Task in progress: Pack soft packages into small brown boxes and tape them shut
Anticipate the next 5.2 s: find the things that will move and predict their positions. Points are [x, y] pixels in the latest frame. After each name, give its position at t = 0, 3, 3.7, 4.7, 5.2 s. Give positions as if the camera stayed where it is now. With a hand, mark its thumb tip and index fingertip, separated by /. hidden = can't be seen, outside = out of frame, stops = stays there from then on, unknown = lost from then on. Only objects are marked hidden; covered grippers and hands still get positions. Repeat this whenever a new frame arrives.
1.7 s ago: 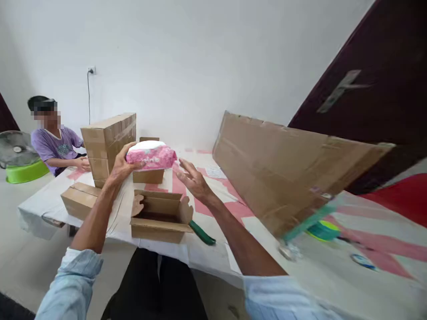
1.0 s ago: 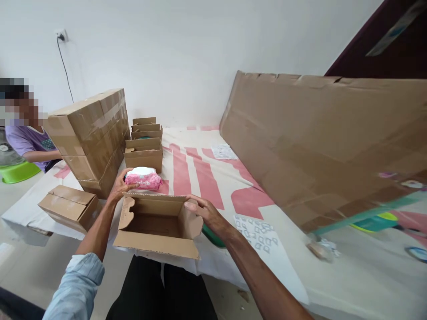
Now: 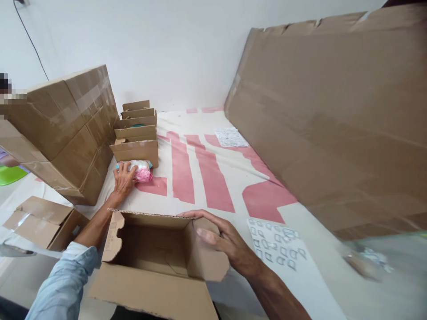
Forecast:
pink and white soft package: [137, 172] [152, 158] [152, 158] hidden hidden
small empty brown box: [159, 262] [128, 157] [124, 169] stops
small taped brown box: [45, 224] [45, 224] [55, 225] [132, 250] [135, 247]
left hand: [135, 179]/[138, 169] [141, 173]/[139, 177] [56, 255]/[78, 202] [152, 282]/[145, 228] [96, 299]/[92, 219]
right hand: [196, 228]/[181, 218] [208, 239]/[208, 233] [204, 237]/[205, 233] [203, 241]/[203, 236] [203, 243]/[204, 238]

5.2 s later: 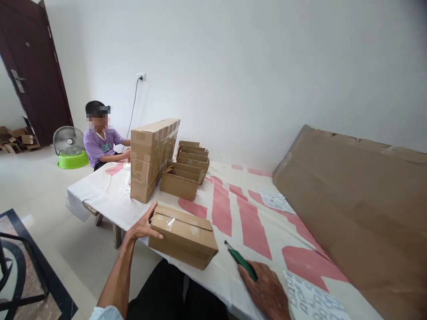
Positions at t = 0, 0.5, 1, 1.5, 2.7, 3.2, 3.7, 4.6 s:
small taped brown box: [183, 236] [197, 246] [200, 244] [207, 243] [207, 246] [206, 248] [207, 245] [186, 226]
green utility knife: [242, 261] [249, 269] [258, 275] hidden [256, 264] stops
left hand: [164, 242]/[158, 201] [175, 254]/[165, 209] [175, 252]/[171, 214] [186, 255]/[177, 216] [204, 267]/[196, 219] [208, 270]/[200, 220] [206, 268]/[200, 220] [182, 237]/[171, 203]
right hand: [241, 266]/[242, 265] [241, 267]/[245, 267] [246, 270]/[248, 268] [239, 247]/[237, 243] [196, 224]/[187, 223] [198, 228]/[198, 233] [198, 220]/[197, 228] outside

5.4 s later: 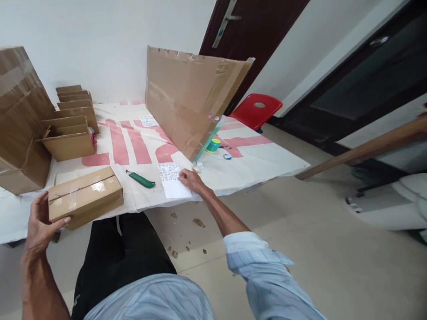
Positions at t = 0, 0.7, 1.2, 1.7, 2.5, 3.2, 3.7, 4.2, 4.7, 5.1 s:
small taped brown box: [85, 197] [91, 202] [93, 206] [94, 208] [94, 209] [94, 214] [93, 212] [97, 209] [99, 207] [94, 207]
green utility knife: [141, 180] [141, 180] [141, 180] [141, 180] [139, 173] [81, 197] [79, 194] [89, 189] [95, 188] [126, 170]
white paper sheet with small labels: [174, 180] [173, 185] [172, 185] [167, 189] [156, 194] stops
left hand: [74, 219]/[48, 192] [74, 224]/[53, 203] [75, 228]/[58, 206] [77, 229]/[63, 209] [79, 230]/[67, 206] [81, 231]/[69, 206] [80, 231]/[69, 205] [83, 229]/[72, 204] [85, 227]/[74, 203] [78, 228]/[65, 200]
right hand: [180, 179]/[180, 179] [180, 183]/[181, 183] [181, 182]/[181, 184] [172, 177]/[172, 178] [140, 176]/[139, 177] [78, 200]/[82, 202] [75, 195]/[82, 193] [88, 190]/[95, 191] [93, 189]/[104, 186] [125, 170]/[130, 171]

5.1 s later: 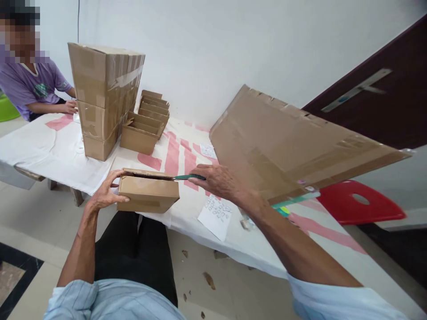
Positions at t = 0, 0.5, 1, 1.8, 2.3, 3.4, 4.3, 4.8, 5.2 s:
green utility knife: [189, 177] [181, 191] hidden hidden hidden hidden hidden hidden hidden
left hand: [129, 200]/[128, 172] [128, 199]/[124, 164] [128, 196]/[122, 163] [121, 198]/[125, 172] [129, 203]/[125, 167] [134, 209]/[126, 169] [138, 210]/[130, 171] [139, 208]/[130, 172] [139, 205]/[131, 171]
right hand: [190, 177]/[192, 180] [181, 191]/[179, 193] [174, 181]/[165, 182] [162, 210]/[161, 185] [161, 191]/[161, 179] [152, 197]/[159, 191] [153, 189]/[156, 187] [154, 185]/[153, 187] [160, 183]/[158, 185]

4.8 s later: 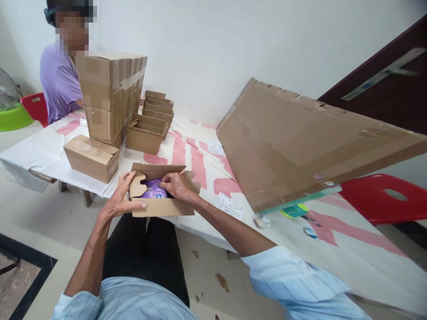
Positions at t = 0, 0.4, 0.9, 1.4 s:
small taped brown box: [161, 193] [162, 195] [164, 194] [164, 202]
purple soft package: [154, 189] [157, 189] [180, 173] [170, 168]
left hand: [146, 207]/[137, 171] [146, 204]/[137, 171] [151, 194]/[140, 164] [167, 190]/[144, 143]
right hand: [161, 184]/[160, 186] [166, 181]/[164, 183] [200, 161]/[201, 163] [195, 157]/[197, 159]

